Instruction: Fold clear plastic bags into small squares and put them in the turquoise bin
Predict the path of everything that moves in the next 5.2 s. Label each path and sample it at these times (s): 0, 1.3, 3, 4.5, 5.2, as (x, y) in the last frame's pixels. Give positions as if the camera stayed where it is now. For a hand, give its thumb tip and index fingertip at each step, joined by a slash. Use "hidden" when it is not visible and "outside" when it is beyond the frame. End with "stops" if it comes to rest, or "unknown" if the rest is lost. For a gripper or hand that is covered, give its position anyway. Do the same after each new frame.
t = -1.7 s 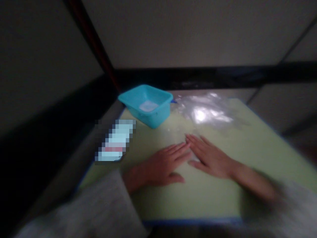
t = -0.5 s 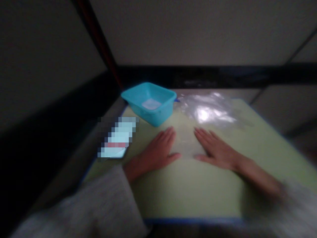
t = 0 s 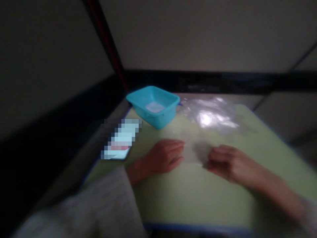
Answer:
clear plastic bag: (193, 147) (194, 147) (195, 148) (198, 153) (193, 156)
left hand: (182, 158)/(186, 151) (182, 161)/(189, 151) (183, 165)/(188, 153) (181, 148)/(182, 159) (183, 158)/(185, 151)
right hand: (208, 168)/(212, 169) (207, 164)/(212, 170) (212, 168)/(212, 170) (221, 143)/(222, 146) (208, 141)/(211, 146)

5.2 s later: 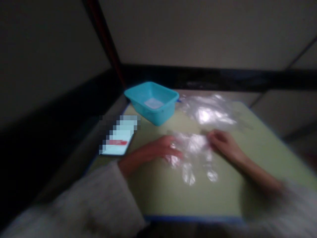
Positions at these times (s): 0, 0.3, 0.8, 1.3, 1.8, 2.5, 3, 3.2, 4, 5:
left hand: (182, 154)/(184, 147) (179, 157)/(178, 138) (166, 132)/(166, 122) (169, 136)/(172, 133) (170, 137)/(173, 134) (186, 160)/(187, 139) (185, 163)/(183, 139) (184, 163)/(182, 138) (176, 132)/(184, 138) (178, 132)/(179, 140)
right hand: (207, 137)/(210, 142) (208, 135)/(212, 141) (209, 158)/(214, 157) (203, 165)/(196, 134) unknown

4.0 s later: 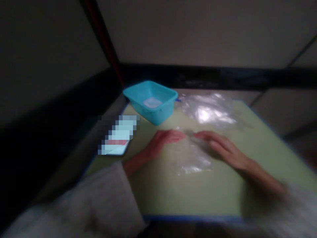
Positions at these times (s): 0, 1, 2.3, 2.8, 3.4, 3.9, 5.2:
clear plastic bag: (191, 152) (191, 151) (191, 151) (191, 151) (191, 152) (192, 148) (194, 142)
left hand: (175, 131)/(184, 137) (178, 131)/(178, 140) (180, 139)/(183, 147) (181, 139)/(183, 148) (181, 139)/(183, 148) (181, 141)/(183, 149) (173, 149)/(177, 138)
right hand: (208, 146)/(197, 136) (206, 155)/(203, 155) (212, 170)/(212, 174) (215, 170)/(210, 173) (214, 167)/(206, 169) (220, 166)/(215, 167) (210, 137)/(214, 138)

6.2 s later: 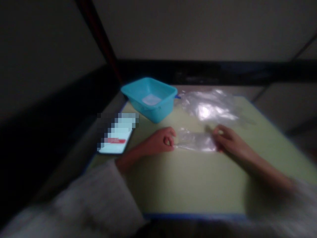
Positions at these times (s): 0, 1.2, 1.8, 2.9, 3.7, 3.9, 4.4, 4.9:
clear plastic bag: (195, 140) (196, 142) (196, 147) (197, 147) (192, 148) (192, 147) (190, 146) (188, 144)
left hand: (174, 148)/(173, 146) (179, 151)/(179, 150) (179, 143)/(179, 144) (180, 144)/(180, 145) (180, 146)/(179, 146) (180, 145)/(179, 146) (187, 153)/(191, 141) (196, 165)/(195, 142)
right hand: (211, 135)/(215, 137) (211, 139)/(215, 130) (211, 137)/(213, 129) (214, 137)/(212, 131) (197, 155)/(194, 134) (197, 154)/(193, 134) (193, 153)/(190, 133) (190, 151)/(189, 136)

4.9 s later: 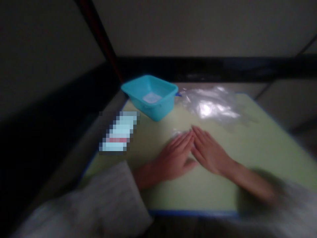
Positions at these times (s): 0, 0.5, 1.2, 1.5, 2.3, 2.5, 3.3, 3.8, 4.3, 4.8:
left hand: (196, 163)/(195, 140) (195, 163)/(189, 138) (190, 160)/(184, 138) (191, 160)/(184, 137) (176, 149)/(183, 130) (169, 139)/(174, 124) (188, 162)/(193, 141) (190, 172)/(202, 153) (189, 176)/(203, 156) (189, 176)/(202, 154)

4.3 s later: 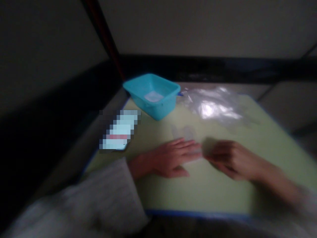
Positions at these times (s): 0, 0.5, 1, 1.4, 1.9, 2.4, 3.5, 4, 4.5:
left hand: (190, 177)/(204, 157) (190, 176)/(203, 155) (190, 177)/(203, 155) (191, 177)/(203, 155) (191, 179)/(203, 157) (191, 176)/(200, 151) (177, 139)/(176, 121) (188, 160)/(194, 139) (188, 163)/(194, 142)
right hand: (213, 163)/(207, 165) (213, 164)/(207, 165) (213, 164)/(205, 164) (213, 165)/(206, 167) (214, 163)/(206, 163) (212, 164)/(206, 164) (212, 169)/(209, 171) (206, 161)/(204, 162) (206, 161)/(206, 164)

